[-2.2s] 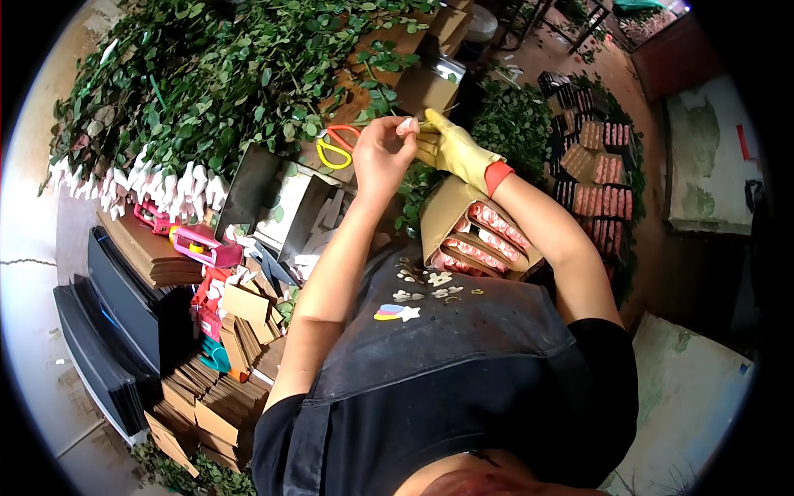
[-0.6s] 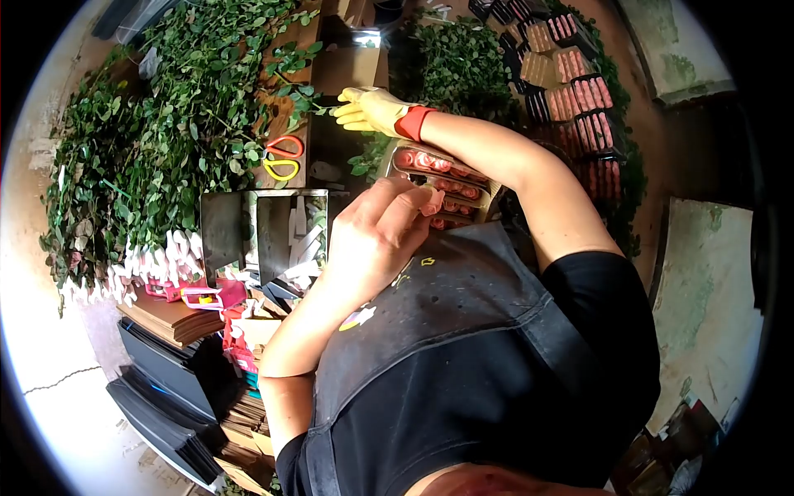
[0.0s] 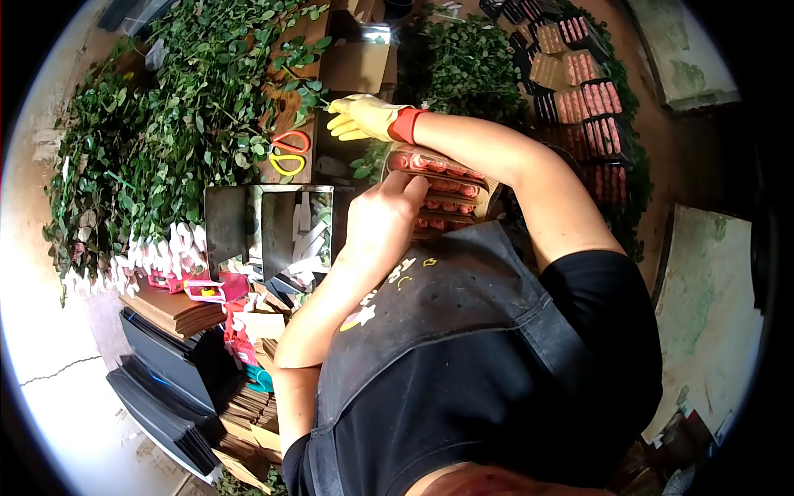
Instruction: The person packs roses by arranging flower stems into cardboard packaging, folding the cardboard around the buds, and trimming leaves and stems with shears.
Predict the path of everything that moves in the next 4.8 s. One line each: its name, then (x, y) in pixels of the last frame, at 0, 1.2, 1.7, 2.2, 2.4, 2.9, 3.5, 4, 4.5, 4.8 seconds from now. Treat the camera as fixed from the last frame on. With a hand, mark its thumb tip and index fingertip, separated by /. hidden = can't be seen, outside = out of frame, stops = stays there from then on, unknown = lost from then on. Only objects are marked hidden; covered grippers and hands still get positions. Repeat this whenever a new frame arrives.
cardboard-wrapped bundle of pink roses: (444, 188) (444, 188) (444, 188) (428, 177) (432, 181) (481, 188) (604, 342) (597, 309) (593, 309) hidden
left hand: (410, 202)/(417, 192) (405, 202)/(405, 197) (361, 136)/(390, 132) (356, 132)/(392, 121) (371, 146)/(396, 150) (443, 228)/(469, 171) (566, 336)/(595, 319) (508, 282)/(509, 258) (488, 271)/(482, 253) (439, 242)/(431, 226)
right hand: (333, 102)/(329, 113) (340, 119)/(337, 135) (344, 86)/(336, 97) (449, 137)/(430, 147) (461, 141)/(442, 144) (546, 200)/(533, 182) (611, 360)/(608, 351) (592, 320)/(594, 328) (590, 288)/(581, 283) (522, 206)/(507, 214)

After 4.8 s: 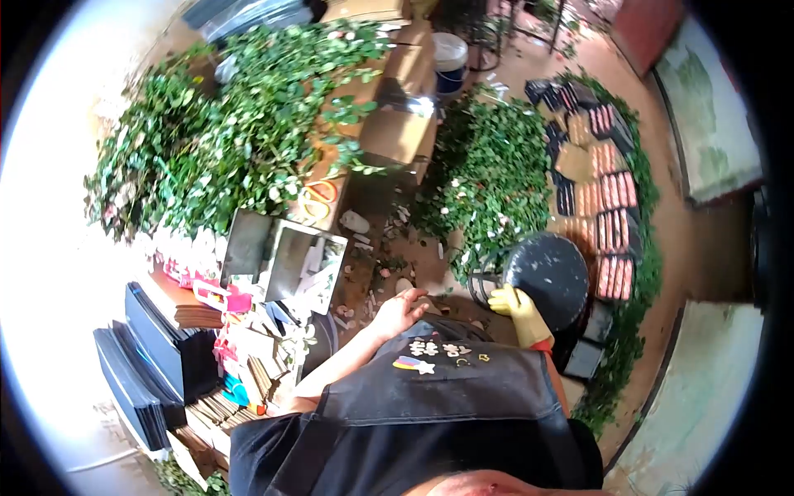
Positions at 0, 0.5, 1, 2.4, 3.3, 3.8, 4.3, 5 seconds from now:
red and yellow handled shears: (316, 198) (316, 198) (316, 196) (248, 383) stops
short leafy stem cutting: (347, 134) (347, 134) (439, 180) hidden hidden hidden hidden hidden
long corrugated cardboard strip: hidden (400, 132) (400, 132) (400, 146) (316, 139) (294, 103) (171, 170) (246, 271)
left hand: (426, 308)/(423, 293) (362, 249)/(356, 239) (338, 207)/(331, 195) (243, 342)/(229, 343) (317, 121)/(335, 107) (191, 179)/(198, 163) (231, 221)/(247, 224) (273, 277)/(267, 271)
right hand: (510, 288)/(497, 294) (346, 157)/(370, 138) (445, 187)/(453, 187) (451, 177)/(440, 176) (374, 127)/(342, 145) (411, 18)/outside (196, 62)/(176, 63) (208, 258)/(209, 260)

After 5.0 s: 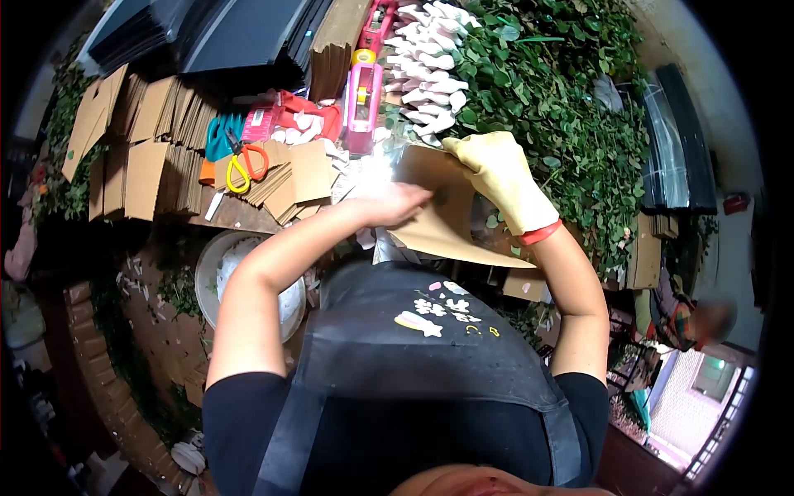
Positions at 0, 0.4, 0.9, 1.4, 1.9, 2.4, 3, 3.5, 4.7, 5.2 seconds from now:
long corrugated cardboard strip: (440, 211) (444, 200) (443, 191) (445, 178) (455, 184) (450, 181) (445, 201) (444, 199) stops
small cardboard rectangle: (310, 170) (310, 170) (310, 170) (310, 177) (426, 207) (411, 204) (409, 201) (409, 204) (413, 211) (412, 213)
loose leafy stem: hidden hidden hidden hidden hidden hidden (536, 205) (561, 249) hidden hidden
white-sleeved rose with dusky leaves: hidden hidden hidden hidden hidden hidden hidden hidden outside (514, 27)
left hand: (417, 217)/(418, 197) (421, 229)/(426, 184) (420, 229)/(427, 184) (420, 207)/(435, 182) (415, 220)/(424, 190) (400, 202)/(414, 192) (412, 231)/(425, 203) (411, 231)/(424, 202) (415, 226)/(426, 197) (417, 225)/(428, 195)
right hand: (463, 155)/(460, 157) (456, 183)/(459, 154) (426, 255)/(422, 231) (329, 172)/(308, 158) (434, 205)/(430, 210) (421, 199)/(425, 211) (528, 211)/(534, 222) (572, 289)/(576, 287) (543, 11)/outside (552, 47)/(551, 44)

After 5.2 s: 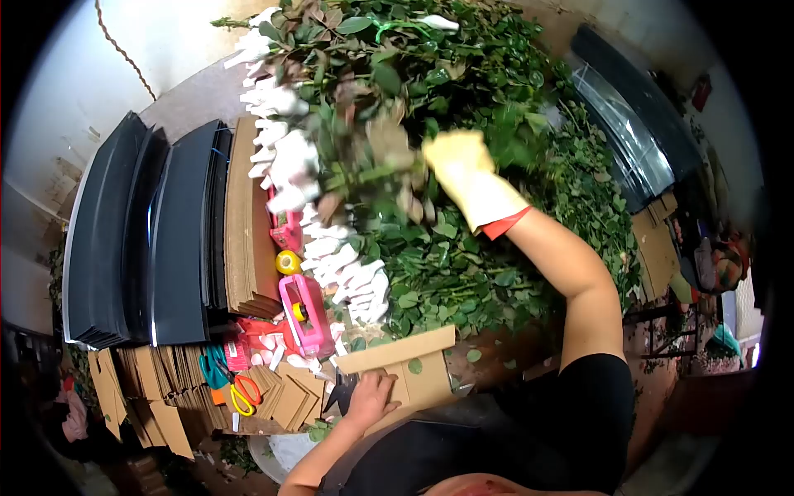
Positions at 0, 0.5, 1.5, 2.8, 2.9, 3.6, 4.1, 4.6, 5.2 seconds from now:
white-sleeved rose with dusky leaves: (391, 164) (407, 247) (459, 381) stops
white-sleeved rose with green leaves: hidden hidden hidden hidden hidden (401, 222) (440, 257) (437, 252) (439, 243)
left hand: (397, 402)/(395, 377) (396, 404)/(395, 380) (396, 409)/(398, 393) stops
right hand: (444, 154)/(443, 149) (480, 243)/(462, 223) (454, 228)/(451, 201) (468, 180)/(460, 173) (446, 153)/(432, 136) (425, 220)/(425, 220) (486, 230)/(472, 219) (464, 237)/(453, 230) (468, 223)/(457, 202)

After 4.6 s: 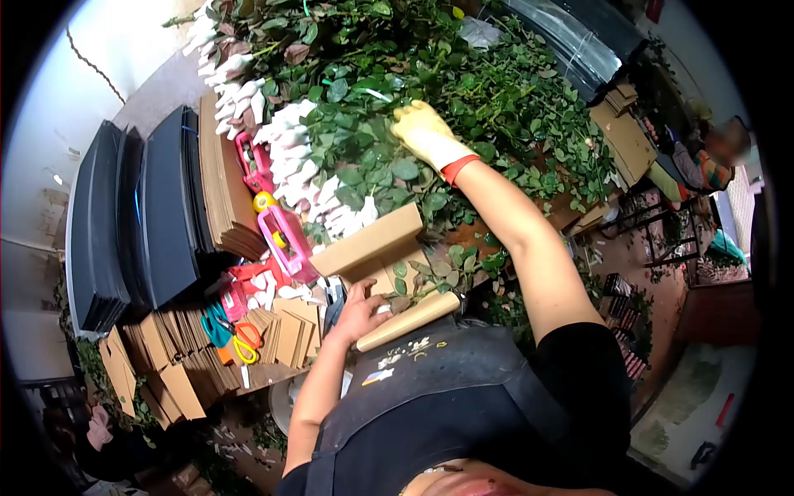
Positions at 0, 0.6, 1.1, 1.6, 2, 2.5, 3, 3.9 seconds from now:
white-sleeved rose with green leaves: (387, 149) (378, 128) (445, 261) (452, 270) (450, 270) (444, 281) hidden hidden
white-sleeved rose with reddish leaves: hidden hidden (388, 173) (388, 173) (366, 148) (450, 250) (453, 263) (451, 257)
left hand: (388, 316)/(385, 302) (389, 316)/(386, 303) (383, 306)/(374, 278) (386, 305)/(385, 286) (383, 302)/(383, 287) (383, 301)/(363, 272) (383, 301)/(374, 276) (380, 297)/(374, 280)
right hand: (408, 129)/(397, 127) (398, 105)/(384, 91) (472, 251)/(465, 248) (457, 198)/(451, 195) (378, 130)/(373, 129) (472, 245)/(467, 243) (440, 141)/(436, 138) (519, 101)/(505, 87)

